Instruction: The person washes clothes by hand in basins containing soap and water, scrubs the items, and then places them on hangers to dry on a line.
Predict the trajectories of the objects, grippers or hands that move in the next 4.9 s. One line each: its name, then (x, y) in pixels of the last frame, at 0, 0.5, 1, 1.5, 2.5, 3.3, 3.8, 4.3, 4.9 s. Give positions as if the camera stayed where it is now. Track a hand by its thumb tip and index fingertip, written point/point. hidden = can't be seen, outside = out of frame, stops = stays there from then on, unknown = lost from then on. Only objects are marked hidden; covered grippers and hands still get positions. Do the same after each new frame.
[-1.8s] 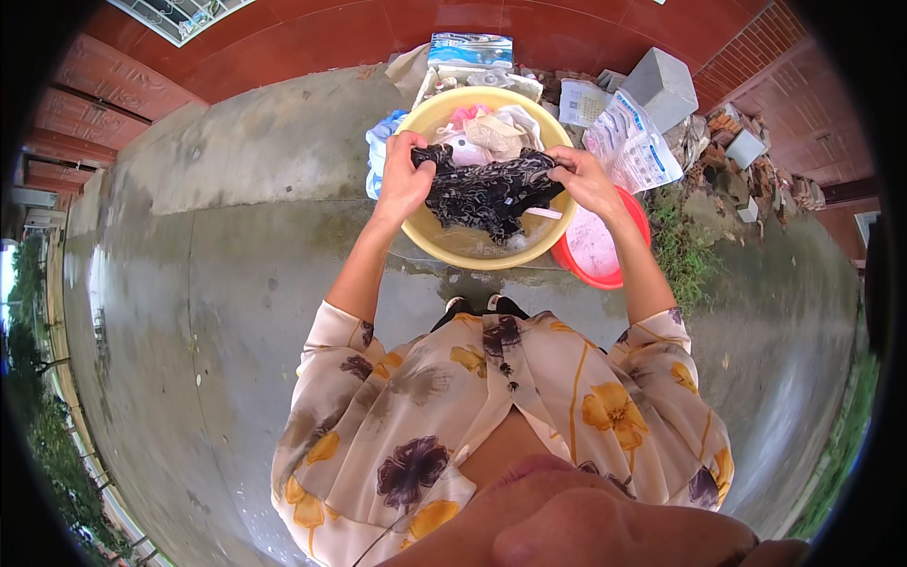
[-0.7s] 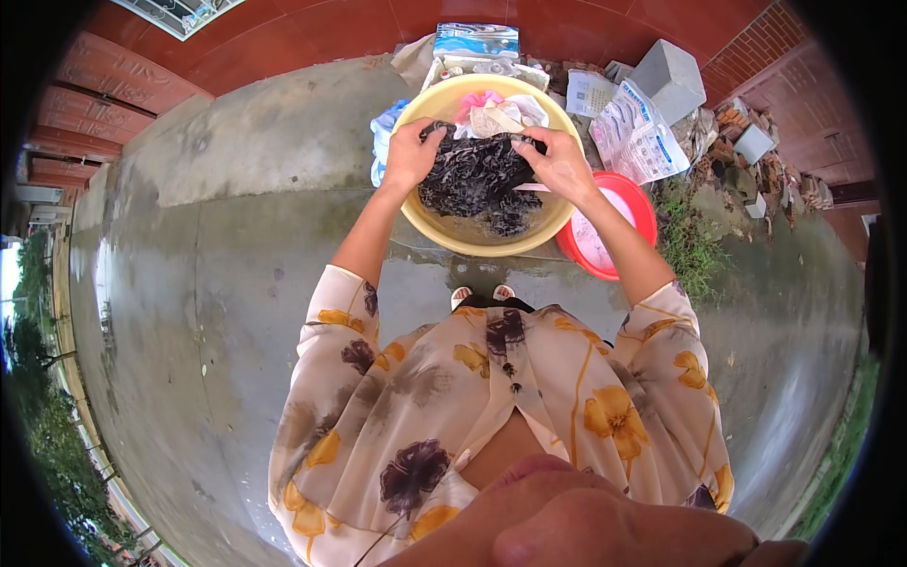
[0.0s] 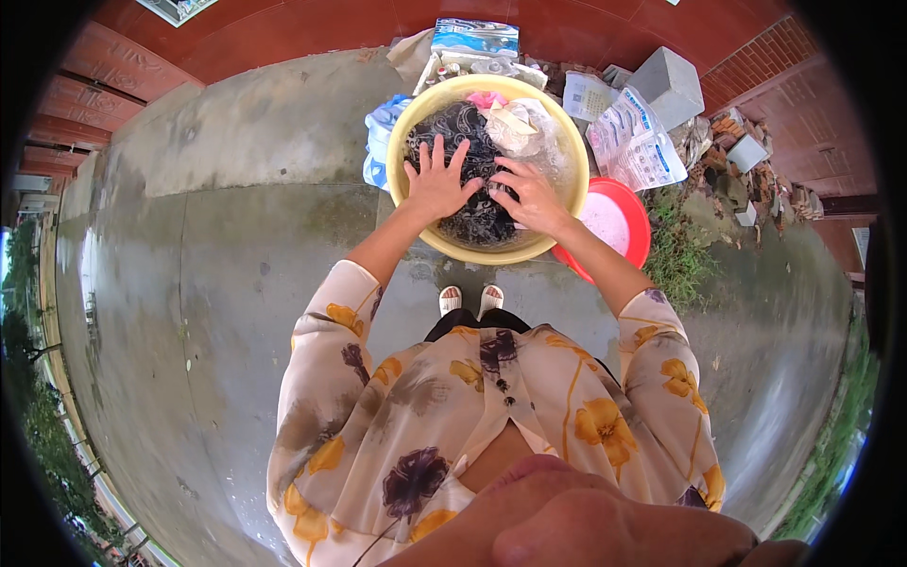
black patterned shorts: (465, 170) (461, 196) (487, 174) (470, 183) (500, 141) (485, 208) (490, 187) (517, 122) (489, 207)
left hand: (474, 179)/(465, 141) (460, 198)/(462, 184) (473, 151)/(469, 131) (437, 158)/(424, 154) outside (469, 212)/(476, 180) (441, 129)/(454, 115) unknown
right hand: (496, 194)/(494, 176) (495, 213)/(490, 203) (519, 84)/(530, 73) (541, 127)/(546, 115) unknown

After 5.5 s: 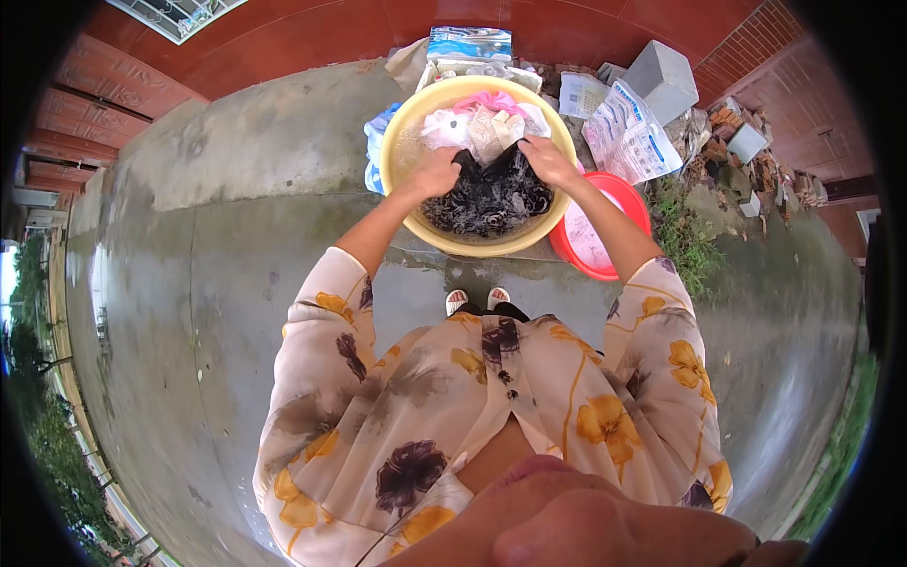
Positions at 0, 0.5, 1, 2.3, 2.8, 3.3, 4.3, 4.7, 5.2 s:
black patterned shorts: (488, 193) (472, 108) (478, 193) (462, 135) (498, 122) (506, 136) (452, 179) (486, 190) (579, 348)
left hand: (453, 164)/(458, 154) outside (466, 212)/(467, 191) (470, 88)/(463, 85) (504, 71)/(520, 39) (435, 160)/(429, 134) (422, 159)/(450, 156) (474, 166)/(493, 163) (601, 317)/(610, 339)

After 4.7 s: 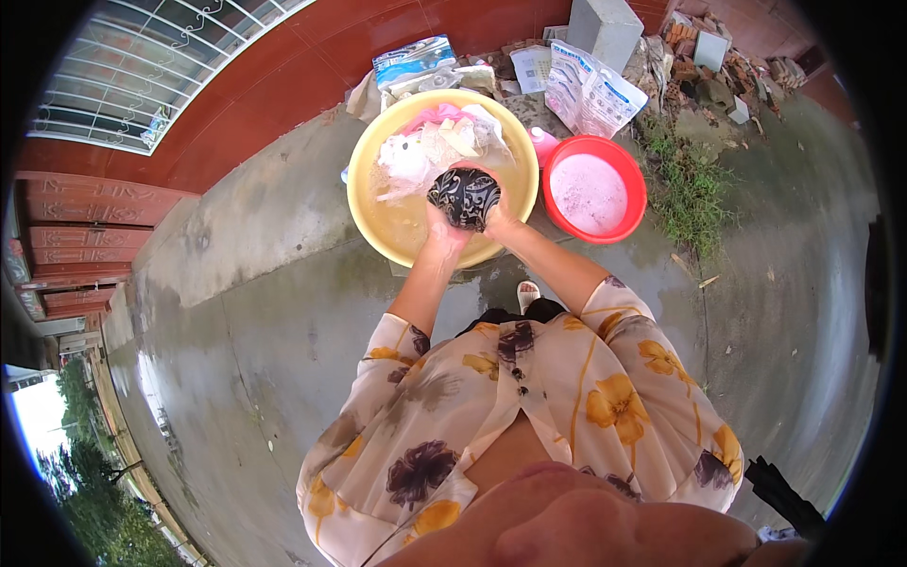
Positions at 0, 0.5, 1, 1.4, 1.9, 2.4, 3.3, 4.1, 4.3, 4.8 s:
black patterned shorts: (463, 197) (599, 322) (622, 461) (601, 552) outside outside outside outside outside outside
left hand: (445, 178)/(462, 169) (616, 283)/(632, 302) (642, 440)/(641, 453) (617, 543)/(610, 551) outside outside outside outside outside outside
right hand: (473, 171)/(456, 169) (599, 330)/(609, 316) (635, 481)/(640, 473) (606, 565)/(613, 563) outside outside outside outside outside outside

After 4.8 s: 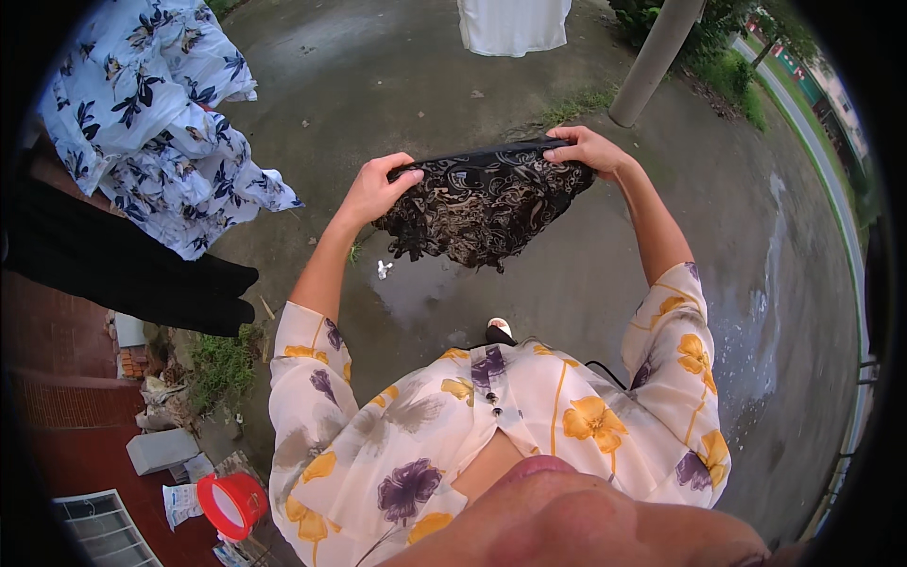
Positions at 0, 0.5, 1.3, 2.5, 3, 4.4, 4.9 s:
black patterned shorts: (482, 201) (450, 188) (410, 213) (428, 235) (421, 223) (432, 215) (421, 176)
purple clothes hanger: hidden outside outside outside outside (543, 45) (493, 195)
left hand: (418, 176)/(412, 174) (390, 147)/(388, 148) (412, 174)/(406, 172) (419, 190)/(412, 187) (427, 182)/(420, 180) (427, 156)/(423, 149) (425, 125)/(417, 113)
right hand: (545, 158)/(543, 155) (505, 143)/(508, 141) (524, 9)/(525, 5) outside outside (575, 34)/(563, 30) (502, 165)/(486, 129)

